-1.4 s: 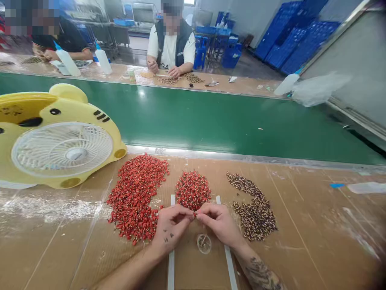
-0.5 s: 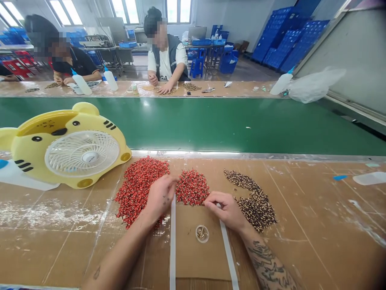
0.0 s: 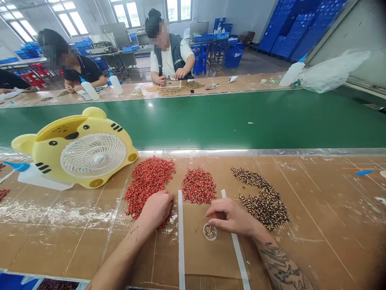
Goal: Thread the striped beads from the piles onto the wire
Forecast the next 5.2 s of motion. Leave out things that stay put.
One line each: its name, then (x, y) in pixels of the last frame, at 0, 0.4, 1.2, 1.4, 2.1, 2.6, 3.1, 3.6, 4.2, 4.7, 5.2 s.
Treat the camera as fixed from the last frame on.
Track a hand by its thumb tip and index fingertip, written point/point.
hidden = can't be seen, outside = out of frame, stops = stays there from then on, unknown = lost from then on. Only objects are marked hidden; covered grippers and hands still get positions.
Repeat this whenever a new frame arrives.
thin wooden stick: (209, 230) (210, 228) (208, 232) (208, 231) (208, 232) (208, 232) (208, 220) (207, 223) (210, 230) stops
red striped bead: hidden hidden (189, 208) (192, 209) (193, 215) (193, 220) (199, 224) (200, 226) (198, 225) (199, 226) (197, 228)
left hand: (169, 201)/(170, 209) (181, 201)/(182, 208) (193, 208)/(199, 210) (193, 210)/(204, 207) (194, 220)/(181, 226) (192, 225)/(180, 232) (196, 231)/(187, 237) (197, 234)/(187, 240) (196, 232)/(185, 236) (195, 233)/(185, 238) (194, 235)/(182, 237)
right hand: (208, 222)/(208, 221) (209, 225)/(210, 228) (207, 228)/(211, 234) (207, 226)/(210, 231) (207, 228)/(211, 234) (209, 227)/(215, 234) (213, 213)/(215, 219) (208, 211)/(217, 220) (230, 190)/(229, 195) (246, 187)/(241, 190) (202, 218)/(201, 220)

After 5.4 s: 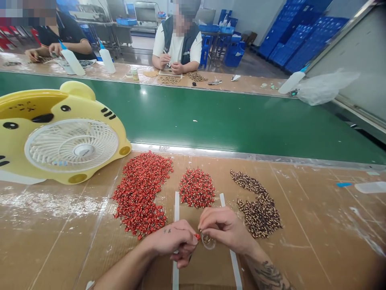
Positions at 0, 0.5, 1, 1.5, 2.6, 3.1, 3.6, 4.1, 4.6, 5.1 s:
left hand: (195, 245)/(181, 247) (193, 241)/(182, 244) (190, 241)/(182, 245) (193, 243)/(185, 253) (199, 239)/(187, 246) (191, 193)/(184, 208) (165, 212)/(163, 218) (165, 212)/(167, 219) (169, 211)/(168, 220) (183, 205)/(184, 209)
right hand: (202, 232)/(200, 234) (202, 232)/(199, 236) (202, 234)/(199, 238) (200, 234)/(200, 236) (201, 233)/(200, 237) (223, 211)/(217, 212) (213, 235)/(212, 231) (213, 233)/(214, 236) (213, 236)/(214, 239) (211, 238)/(213, 242)

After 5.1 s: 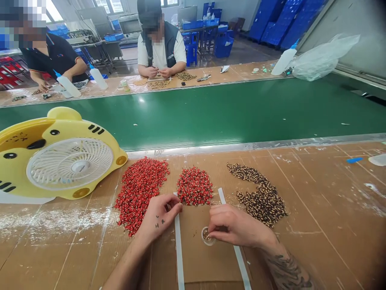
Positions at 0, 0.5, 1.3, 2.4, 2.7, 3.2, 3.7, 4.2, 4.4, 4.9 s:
thin wooden stick: (207, 236) (207, 237) (207, 236) (206, 216) (205, 215) (208, 234) stops
black and gold bead: hidden hidden hidden hidden hidden hidden hidden hidden (233, 190) (217, 195)
left hand: (179, 205)/(181, 209) (179, 205)/(181, 209) (194, 216)/(197, 219) (200, 213)/(200, 221) (200, 213)/(199, 219) (196, 211)/(196, 215) stops
right hand: (209, 235)/(212, 238) (210, 234)/(213, 238) (207, 236)/(213, 239) (212, 214)/(214, 220) (210, 211)/(216, 221) (207, 229)/(222, 233) (240, 193)/(236, 193) (239, 191)/(234, 193) (238, 190)/(235, 191) (218, 197)/(219, 198)

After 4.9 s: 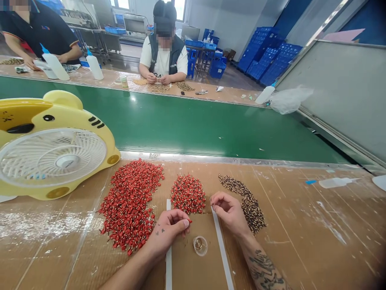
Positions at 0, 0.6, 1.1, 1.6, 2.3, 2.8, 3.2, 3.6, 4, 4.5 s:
red striped bead: (191, 221) (191, 222) (189, 217) (189, 218) (189, 219) (189, 211) hidden hidden hidden hidden
black and gold bead: (212, 205) (203, 207) (193, 217) (191, 218) (191, 220) hidden hidden hidden hidden hidden
left hand: (191, 221)/(189, 224) (191, 221)/(190, 224) (186, 218)/(189, 223) (187, 218)/(189, 223) (188, 219)/(190, 227) (186, 211)/(188, 215) (174, 190)/(178, 187) (153, 216)/(152, 222) (155, 217)/(156, 225) (159, 221)/(164, 225)
right hand: (213, 206)/(214, 207) (206, 208)/(202, 208) (198, 218)/(196, 221) (194, 219)/(191, 222) (193, 221)/(189, 224) (198, 215)/(195, 210) (206, 219)/(201, 220) (199, 241)/(196, 237) (199, 239)/(198, 240) (199, 242)/(196, 241)

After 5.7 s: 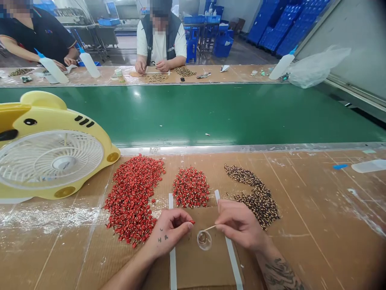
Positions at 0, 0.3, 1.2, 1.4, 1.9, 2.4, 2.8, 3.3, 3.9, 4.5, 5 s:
thin wooden stick: (209, 229) (203, 223) (208, 222) (205, 235) stops
red striped bead: (194, 223) (194, 224) (194, 221) (193, 221) (193, 221) (193, 218) (192, 215) (192, 216) (192, 217) (190, 219) hidden
black and gold bead: hidden hidden hidden hidden hidden (205, 207) (194, 215) (193, 216) (194, 217) (192, 219) hidden
left hand: (194, 224)/(192, 227) (195, 224)/(193, 229) (193, 221)/(192, 227) (193, 221)/(192, 227) (192, 220)/(191, 227) (190, 219)/(191, 224) (190, 217)/(192, 222) (189, 217)/(192, 221) (190, 218)/(193, 223) (190, 221)/(193, 226) (182, 205)/(186, 208)
right hand: (217, 225)/(217, 231) (214, 222)/(213, 226) (213, 218)/(217, 225) (209, 230)/(216, 232) (231, 193)/(226, 193) (208, 207)/(206, 209) (199, 216)/(195, 221) (198, 217)/(195, 224) (195, 218)/(194, 222) (192, 220)/(191, 224) (202, 212)/(198, 204)

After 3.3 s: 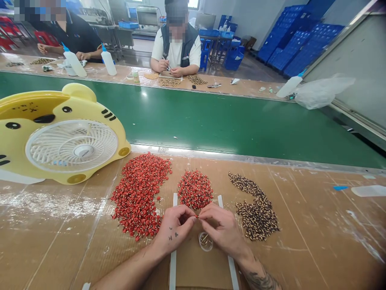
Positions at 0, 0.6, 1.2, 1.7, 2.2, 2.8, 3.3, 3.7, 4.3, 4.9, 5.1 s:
thin wooden stick: (206, 239) (206, 239) (206, 239) (206, 239) (206, 239) (207, 238) (205, 240) (206, 239) (206, 236) (215, 227) (211, 224)
red striped bead: hidden hidden hidden hidden hidden hidden (189, 211) (191, 215) (192, 219) (198, 221) (199, 223)
left hand: (193, 218)/(196, 222) (195, 218)/(197, 224) (195, 220)/(197, 226) (188, 204)/(192, 208) (165, 189)/(167, 191) (163, 201)/(163, 209) (189, 212)/(189, 213) (192, 217)/(192, 216) (192, 222)/(193, 219) (199, 224)/(197, 222) (199, 225)/(198, 223)
right hand: (203, 218)/(200, 224) (200, 218)/(199, 222) (199, 220)/(196, 223) (208, 213)/(204, 206) (213, 223)/(208, 222) (210, 235)/(213, 237) (210, 240)/(212, 242) (209, 238)/(211, 241) (211, 235)/(215, 242) (226, 227)/(227, 233) (220, 225)/(222, 231)

